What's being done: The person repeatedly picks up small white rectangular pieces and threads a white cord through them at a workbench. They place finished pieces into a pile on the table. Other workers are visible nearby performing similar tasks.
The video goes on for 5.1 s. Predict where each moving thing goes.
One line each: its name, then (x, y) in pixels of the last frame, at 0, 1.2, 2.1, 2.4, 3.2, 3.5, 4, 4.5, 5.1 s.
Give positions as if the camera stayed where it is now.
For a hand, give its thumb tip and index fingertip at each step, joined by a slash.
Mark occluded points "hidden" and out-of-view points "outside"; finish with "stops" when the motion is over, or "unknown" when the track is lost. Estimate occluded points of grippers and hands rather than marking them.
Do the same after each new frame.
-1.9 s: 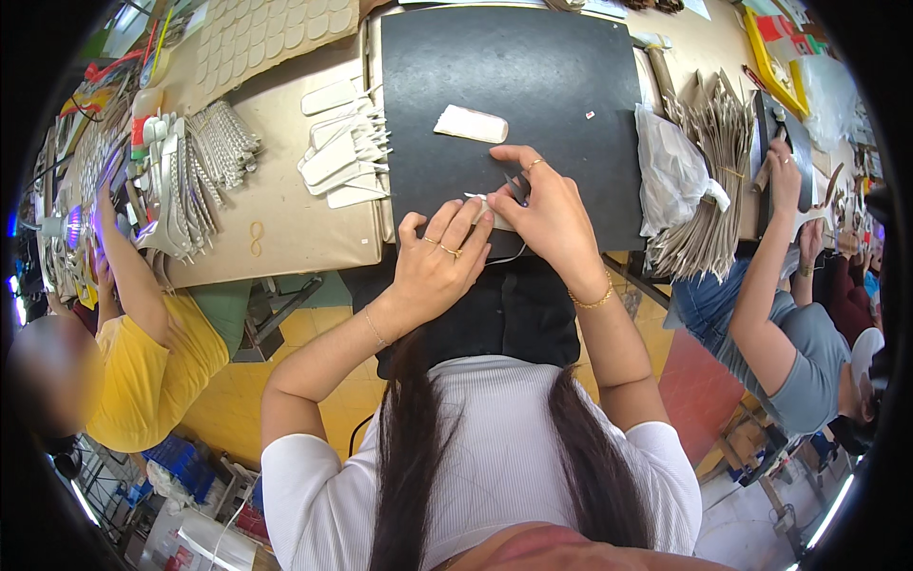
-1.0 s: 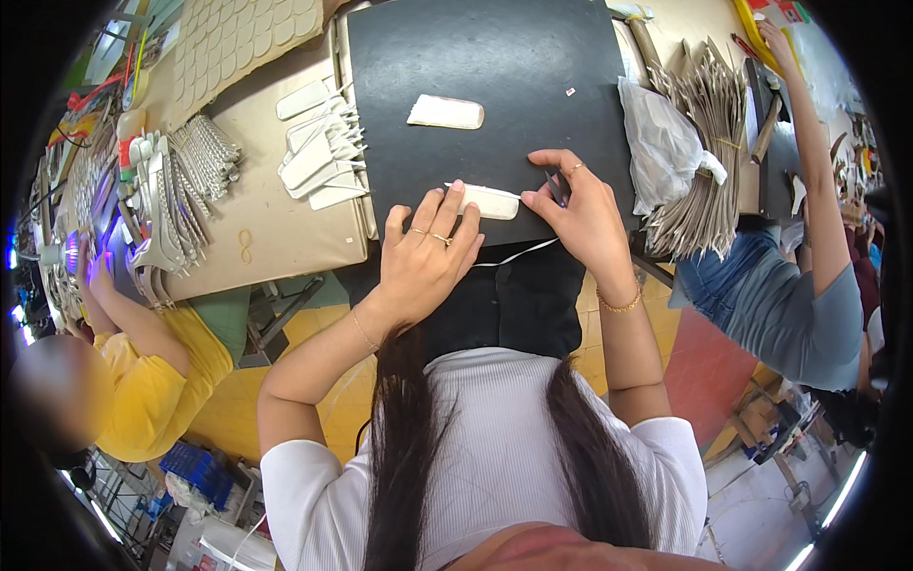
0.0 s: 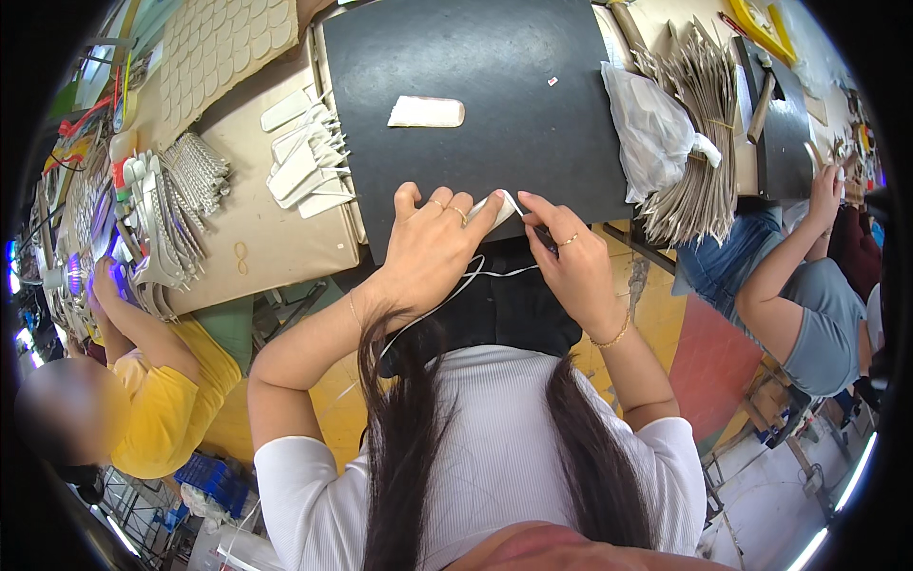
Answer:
white rectangular piece: (492, 213) (478, 217) (484, 216) (482, 217) (476, 216) (448, 187) (455, 185) (459, 185) (448, 202)
white cord: (485, 273) (532, 309) (507, 304) (507, 309) (505, 309) (492, 290) (512, 293) (512, 293) (477, 274)
purple thread snips: (541, 198) (555, 220) (539, 230) hidden hidden hidden hidden hidden (535, 214)
left hand: (461, 233)/(492, 192) (474, 214)/(462, 188) (465, 212)/(463, 194) (461, 213)/(459, 196) (460, 220)/(470, 192) (431, 201)/(435, 164) (446, 218)/(463, 186) (448, 214)/(469, 183) (446, 210)/(442, 191)
right hand: (530, 231)/(523, 191) (517, 222)/(526, 203) (512, 226)/(509, 208) (507, 238)/(495, 208) (509, 245)/(487, 208) (494, 215)/(466, 180) (512, 229)/(490, 200) (519, 230)/(495, 201) (533, 231)/(534, 195)

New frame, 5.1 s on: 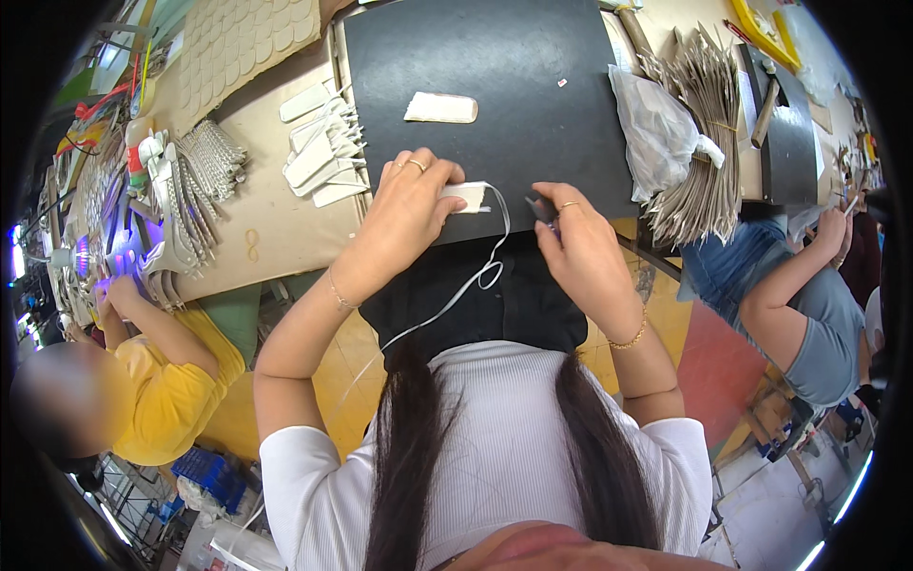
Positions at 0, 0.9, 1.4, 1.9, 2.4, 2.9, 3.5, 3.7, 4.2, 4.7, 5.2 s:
white rectangular piece: (459, 197) (460, 225) (458, 219) (315, 140) hidden hidden hidden hidden hidden hidden hidden
white rectangular piece: (441, 108) (441, 108) (441, 108) (441, 108) (441, 108) (441, 108) (441, 108) (441, 108) (459, 139) (474, 187) (465, 185)
white cord: (485, 268) (466, 252) (453, 258) (465, 236) (526, 164) (512, 213) (491, 181) (516, 147) (543, 225) (499, 276) (488, 260)
purple thread snips: (544, 210) (516, 208) (509, 202) (556, 159) (670, 102) (537, 109) (581, 195) (565, 173) (617, 191) (547, 190) hidden
left hand: (457, 204)/(454, 186) (465, 232)/(464, 213) (463, 227)/(457, 202) (327, 139)/(303, 112) (429, 263)/(424, 240) (493, 168)/(489, 150) (516, 163)/(514, 166) (518, 184)/(516, 179) (450, 154)/(450, 129) (463, 231)/(459, 188) (471, 232)/(463, 194)
right hand: (541, 227)/(543, 192) (506, 214)/(506, 180) (494, 202)/(492, 169) (530, 156)/(533, 130) (641, 84)/(649, 66) (510, 116)/(507, 70) (559, 135)/(531, 127) (521, 158)/(512, 159) (569, 175)/(562, 168) (507, 184)/(501, 172) (485, 184)/(476, 163)

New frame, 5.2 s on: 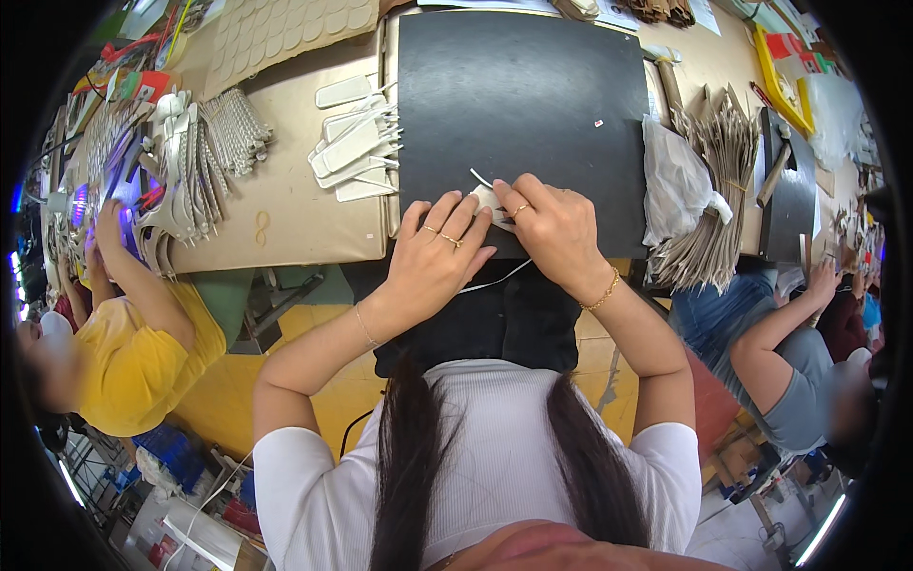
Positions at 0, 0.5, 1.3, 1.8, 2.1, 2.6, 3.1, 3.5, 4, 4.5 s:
white rectangular piece: (489, 204) (483, 208) (500, 212) (499, 218) (511, 230) (507, 230) (505, 232) (505, 217) stops
white cord: (499, 280) (494, 278) (507, 310) (508, 309) (507, 298) (505, 316) (502, 320) (489, 292) (491, 307) (491, 320)
purple thread snips: hidden hidden hidden hidden (547, 227) (542, 223) (537, 218) (533, 214) (544, 226) (530, 252)
left hand: (484, 250)/(485, 212) (483, 250)/(484, 214) (479, 250)/(483, 212) (482, 234)/(505, 207) (498, 235)/(512, 213) (496, 235)/(509, 213) (498, 232)/(510, 210) (485, 214)/(487, 194) (489, 219)/(489, 206) (486, 223)/(489, 212)
right hand: (508, 206)/(503, 184) (504, 209)/(502, 192) (552, 243)/(535, 211) (552, 242)/(534, 215) (542, 224)/(535, 198) (543, 249)/(536, 223) (543, 253)/(527, 219) (538, 208)/(515, 173) (527, 218)/(527, 203) (528, 245)/(517, 213)

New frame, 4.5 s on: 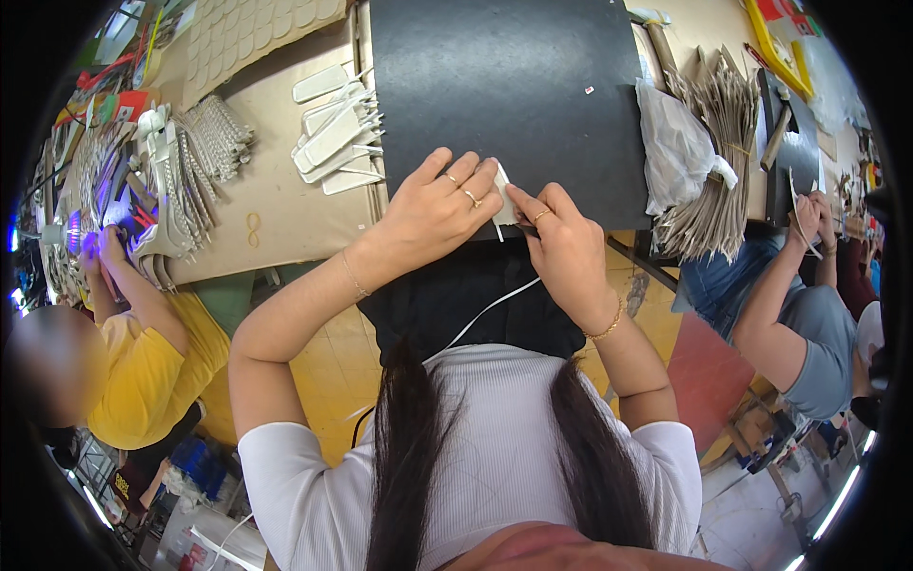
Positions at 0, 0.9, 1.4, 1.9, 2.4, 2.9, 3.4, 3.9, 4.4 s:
white rectangular piece: (502, 197) (504, 199) (502, 200) (481, 196) (464, 208) (450, 205) (313, 91) hidden hidden
white cord: (494, 303) (513, 322) (512, 322) (449, 271) (432, 260) (421, 269) (399, 280) (248, 556) (248, 556)
purple thread snips: (529, 230) (538, 268) (537, 266) (560, 229) (525, 262) (531, 263) (511, 228) (547, 133) (546, 142)
left hand: (481, 203)/(483, 191) (491, 206)/(495, 175) (505, 207)/(499, 167) (484, 202)/(474, 181) (456, 200)/(459, 192) (443, 198)/(442, 190) (323, 101)/(297, 57) (372, 176)/(353, 125) (551, 201)/(554, 168)
right hand: (526, 222)/(512, 190) (545, 258)/(525, 227) (543, 259)/(523, 226) (536, 227)/(544, 195) (494, 245)/(493, 222) (488, 217)/(484, 202) (478, 204)/(475, 183) (533, 145)/(532, 91) (594, 283)/(581, 264)

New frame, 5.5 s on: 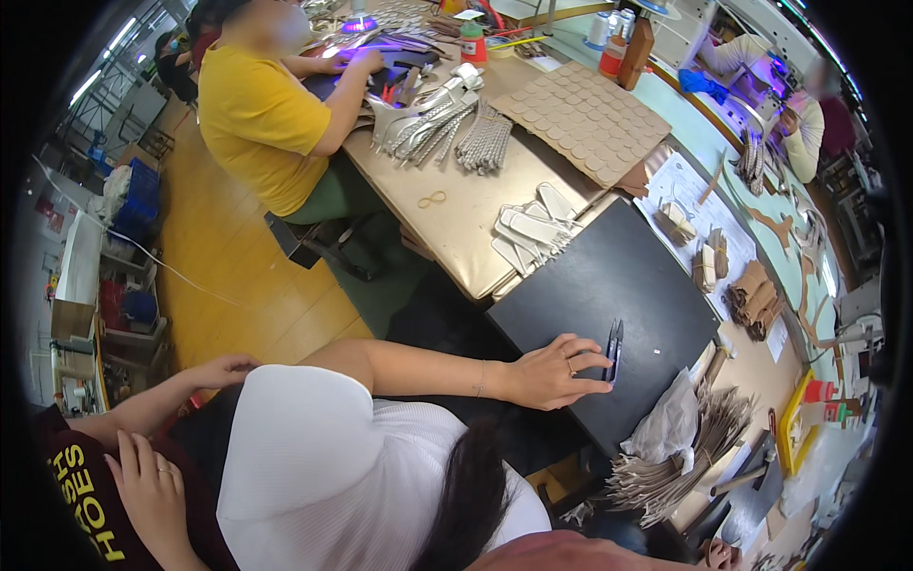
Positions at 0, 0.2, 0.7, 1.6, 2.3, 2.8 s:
left hand: (577, 395)/(607, 390) (578, 389)/(608, 384) (575, 384)/(604, 379) (583, 390)/(610, 387) (586, 392)/(612, 385) (577, 451)/(610, 420)
right hand: (552, 451)/(565, 433) (551, 454)/(565, 437) (548, 458)/(563, 442) (539, 466)/(557, 454) (523, 472)/(539, 463) (624, 445)/(623, 422)

